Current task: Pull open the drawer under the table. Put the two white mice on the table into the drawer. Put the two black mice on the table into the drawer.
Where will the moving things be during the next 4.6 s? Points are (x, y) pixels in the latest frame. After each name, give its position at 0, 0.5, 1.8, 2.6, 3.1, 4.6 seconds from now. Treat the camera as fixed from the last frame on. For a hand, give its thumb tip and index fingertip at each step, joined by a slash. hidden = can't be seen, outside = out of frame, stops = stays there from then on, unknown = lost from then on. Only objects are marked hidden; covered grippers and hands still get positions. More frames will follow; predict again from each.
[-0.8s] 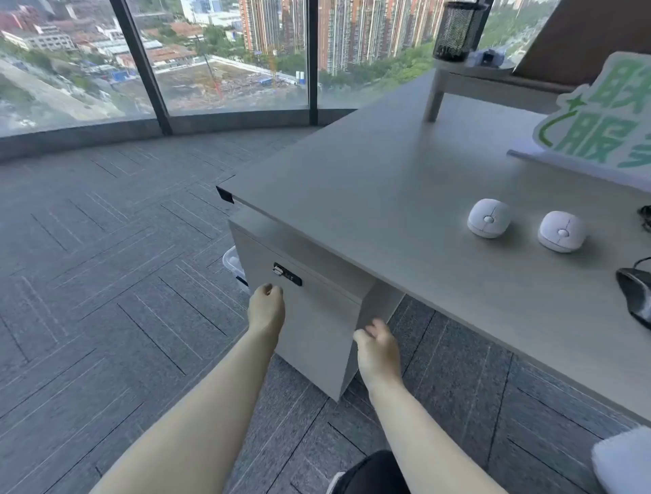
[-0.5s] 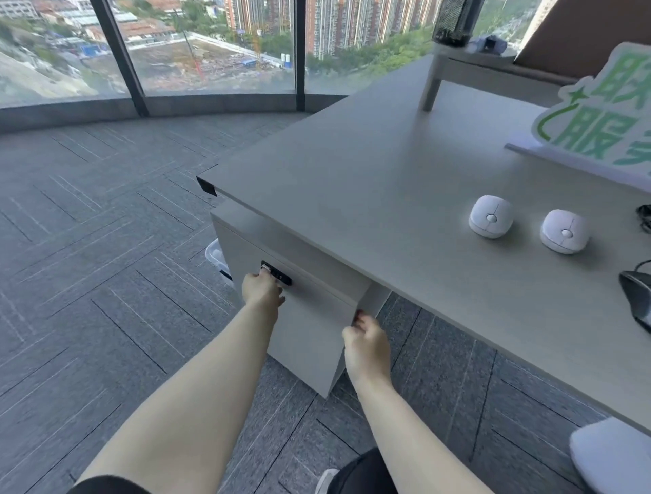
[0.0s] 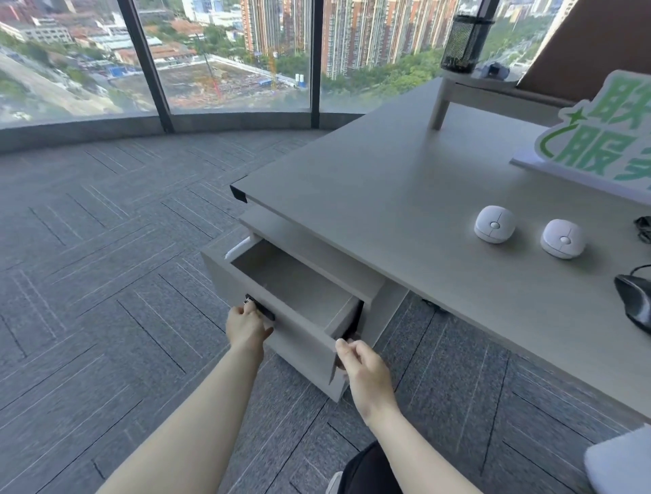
gray desk drawer: (285, 290) (246, 349) (237, 348) stops
white wireless mouse: (494, 224) (494, 224) (510, 219) (257, 248) (236, 319) hidden
white wireless mouse: (563, 238) (563, 238) (569, 234) (326, 246) hidden hidden
black wired mouse: (636, 300) (636, 300) (636, 300) (636, 300) hidden outside
left hand: (249, 306)/(254, 309) (151, 394)/(163, 389) (514, 242)/(502, 205) (267, 257)/(241, 238) (245, 322)/(225, 315) outside/(649, 292)
right hand: (338, 339)/(338, 364) (235, 469)/(254, 477) (550, 241)/(567, 212) (321, 257)/(320, 221) (278, 333)/(272, 311) outside

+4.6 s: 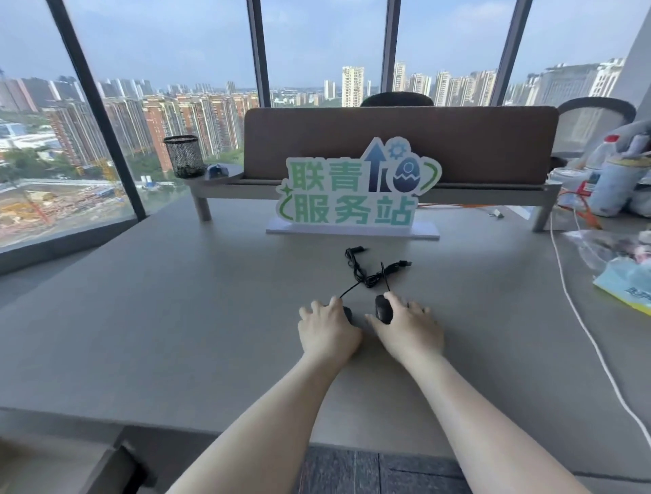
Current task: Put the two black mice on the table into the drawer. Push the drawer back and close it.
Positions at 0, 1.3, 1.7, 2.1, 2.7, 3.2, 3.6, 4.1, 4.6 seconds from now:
gray desk drawer: (61, 469) (61, 469) (61, 469) (61, 469) outside outside (55, 487) (84, 447) (90, 440)
black wired mouse: (345, 318) outside outside outside hidden hidden hidden hidden hidden
black wired mouse: (386, 310) outside outside outside hidden hidden hidden hidden hidden
left hand: (350, 327)/(340, 315) outside outside outside outside outside outside outside (36, 475)/(12, 456)
right hand: (369, 315)/(386, 301) outside outside outside outside outside outside (81, 492)/(141, 434) (113, 460)/(138, 438)

